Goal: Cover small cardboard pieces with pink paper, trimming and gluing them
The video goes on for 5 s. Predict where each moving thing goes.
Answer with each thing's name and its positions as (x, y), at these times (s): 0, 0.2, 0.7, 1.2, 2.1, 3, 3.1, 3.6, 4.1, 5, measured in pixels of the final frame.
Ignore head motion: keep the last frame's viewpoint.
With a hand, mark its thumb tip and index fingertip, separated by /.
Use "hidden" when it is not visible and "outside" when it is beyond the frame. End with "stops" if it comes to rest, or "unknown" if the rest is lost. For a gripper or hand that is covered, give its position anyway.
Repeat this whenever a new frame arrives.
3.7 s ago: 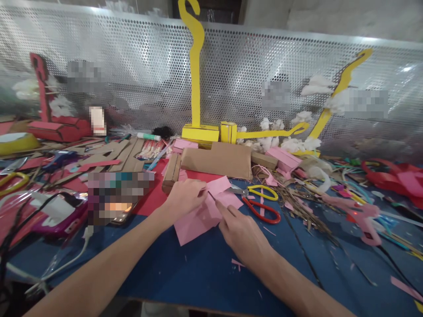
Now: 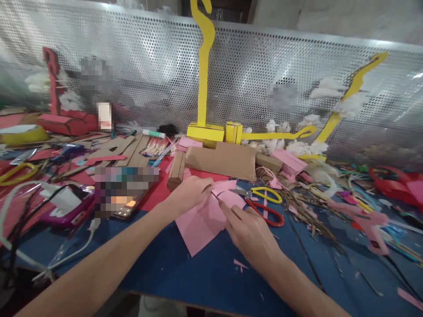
large pink paper sheet: (201, 224) (200, 224) (198, 223) (198, 222) (208, 211) (214, 237) stops
craft knife: (219, 200) (219, 201) (218, 201) (218, 202) (262, 172) (249, 184) (250, 186) (248, 186) (245, 192) hidden
cardboard block partly covered in pink paper: (177, 170) (177, 170) (177, 170) (177, 170) (177, 170) (182, 163) (191, 160) (214, 180) (221, 182) (227, 180)
small pink paper rectangle: hidden hidden hidden hidden (223, 170) (227, 199) (228, 198) (223, 200) (224, 202) (223, 205)
left hand: (213, 186)/(210, 194) (213, 186)/(210, 193) (212, 186)/(210, 191) (212, 185)/(211, 190) (209, 174)/(208, 181) (186, 169)/(182, 153) (189, 162)/(188, 155) (216, 178)/(216, 178) (223, 183)/(215, 170) (224, 187)/(224, 168)
right hand: (231, 217)/(220, 202) (231, 218)/(220, 205) (230, 219)/(220, 205) (231, 217)/(220, 205) (261, 187)/(258, 177) (241, 191)/(242, 195) (242, 190)/(242, 194) (239, 193)/(241, 199) (238, 194)/(240, 199) (232, 199)/(238, 202)

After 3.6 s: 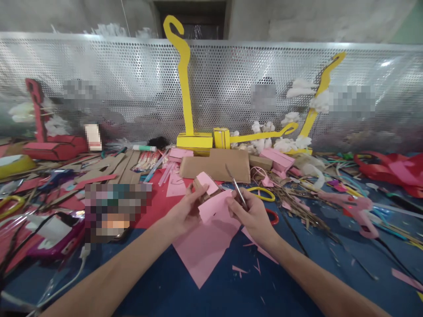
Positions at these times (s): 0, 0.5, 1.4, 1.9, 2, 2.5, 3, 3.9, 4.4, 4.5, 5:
cardboard block partly covered in pink paper: (204, 188) (210, 189) (213, 187) (213, 196) (213, 196) (209, 196) (211, 191) (218, 207) (218, 208) (218, 208) (211, 202)
small pink paper rectangle: (215, 207) (216, 208) (215, 211) (225, 217) (226, 218) (224, 230) (228, 225) (234, 221) (236, 222) (238, 221) (221, 201)
left hand: (207, 185)/(208, 185) (212, 190)/(205, 178) (212, 194)/(213, 175) (213, 226)/(217, 180) (213, 228)/(217, 181) (220, 209)/(214, 186) (218, 204)/(211, 177) (221, 222)/(234, 201) (220, 218)/(233, 205) (220, 217)/(232, 206) (208, 204)/(220, 193)
right hand: (229, 198)/(233, 203) (228, 198)/(232, 203) (223, 204)/(230, 206) (232, 198)/(231, 204) (231, 198)/(230, 204) (225, 208)/(225, 212) (232, 202)/(228, 203) (233, 200)/(242, 204) (235, 196)/(243, 205) (235, 196)/(243, 201) (227, 211)/(233, 207)

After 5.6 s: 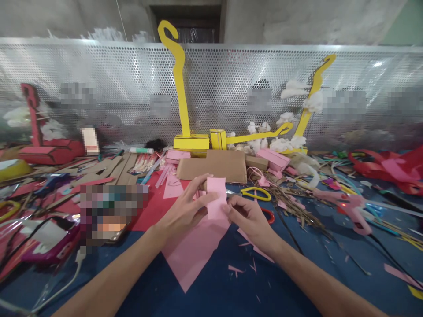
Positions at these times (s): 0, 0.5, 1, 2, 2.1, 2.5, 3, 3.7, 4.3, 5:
cardboard block partly covered in pink paper: (204, 199) (203, 199) (199, 190) (200, 201) (200, 200) (199, 202) (200, 202) (203, 203) (203, 211) (192, 226)
small pink paper rectangle: (217, 199) (216, 195) (190, 165) (195, 171) (195, 171) (197, 172) (203, 176) (212, 183) (205, 176) hidden
scissors with red and yellow handles: (256, 199) (256, 199) (256, 199) (252, 195) (252, 193) (246, 188) (243, 194) (247, 196) (248, 189) (243, 197)
left hand: (200, 203)/(218, 197) (202, 203)/(215, 193) (195, 180)/(191, 168) (199, 184)/(195, 176) (199, 183)/(196, 175) (203, 186)/(202, 175) unknown
right hand: (222, 207)/(232, 217) (235, 194)/(233, 207) (239, 190)/(236, 199) (261, 203)/(260, 198) (259, 199)/(259, 193) (244, 198)/(249, 180) (247, 199)/(249, 183) (261, 197)/(252, 192) (244, 199)/(252, 191) (242, 208)/(245, 195)

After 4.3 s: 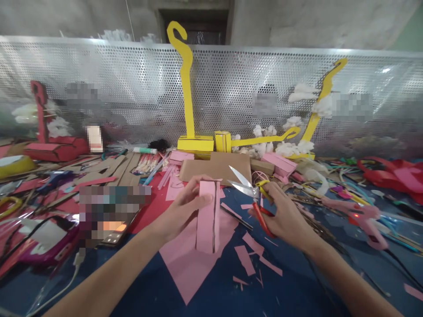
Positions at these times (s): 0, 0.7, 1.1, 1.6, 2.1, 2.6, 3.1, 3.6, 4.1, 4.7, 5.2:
cardboard block partly covered in pink paper: (208, 217) (198, 233) (200, 238) (201, 240) (203, 243) (203, 243) (203, 202) (219, 211) (224, 216) (213, 201) (205, 192)
small pink paper rectangle: (211, 180) hidden hidden hidden hidden hidden (214, 191) (232, 216) (237, 222) (237, 211) (238, 218)
scissors with red and yellow handles: (257, 195) (252, 204) (249, 209) (250, 209) (247, 213) (249, 212) (254, 202) hidden hidden (260, 213) (260, 213)
left hand: (211, 196)/(212, 182) (192, 199)/(217, 206) (200, 207)/(221, 202) (200, 209)/(221, 196) (207, 218)/(222, 206) (205, 218)/(219, 200) (211, 211)/(215, 193) (216, 222)/(233, 222) (226, 230)/(238, 219) (220, 215)/(214, 183) (214, 203)/(205, 176)
right hand: (251, 205)/(260, 197) (249, 214)/(252, 202) (250, 219)/(255, 212) (250, 218)/(257, 215) (248, 222)/(254, 217) (249, 220)/(265, 221) (255, 206)/(254, 200) (246, 210)/(242, 210) (242, 217)/(248, 222) (243, 209)/(249, 215) (269, 215)/(266, 214)

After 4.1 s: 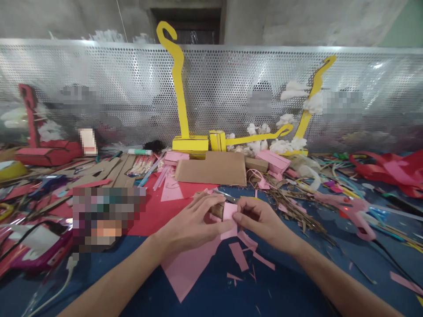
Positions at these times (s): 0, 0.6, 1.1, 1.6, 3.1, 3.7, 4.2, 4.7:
cardboard block partly covered in pink paper: (217, 214) (205, 200) (199, 191) (198, 192) (196, 187) (206, 197) stops
small pink paper rectangle: (229, 220) (230, 209) (231, 216) stops
pink hot glue gun: (350, 208) (350, 208) (350, 208) (346, 206) (319, 189) (261, 198) (260, 199) (259, 206)
left hand: (219, 228)/(230, 216) (213, 214)/(207, 182) (207, 202)/(198, 175) (206, 200)/(198, 183) (201, 197)/(196, 180) (200, 206)/(204, 188) stops
right hand: (233, 215)/(240, 219) (236, 206)/(242, 213) (261, 212)/(258, 210) (356, 219)/(366, 223) (307, 198)/(313, 211) (259, 210)/(271, 230) (256, 214)/(276, 235) (258, 219)/(270, 234)

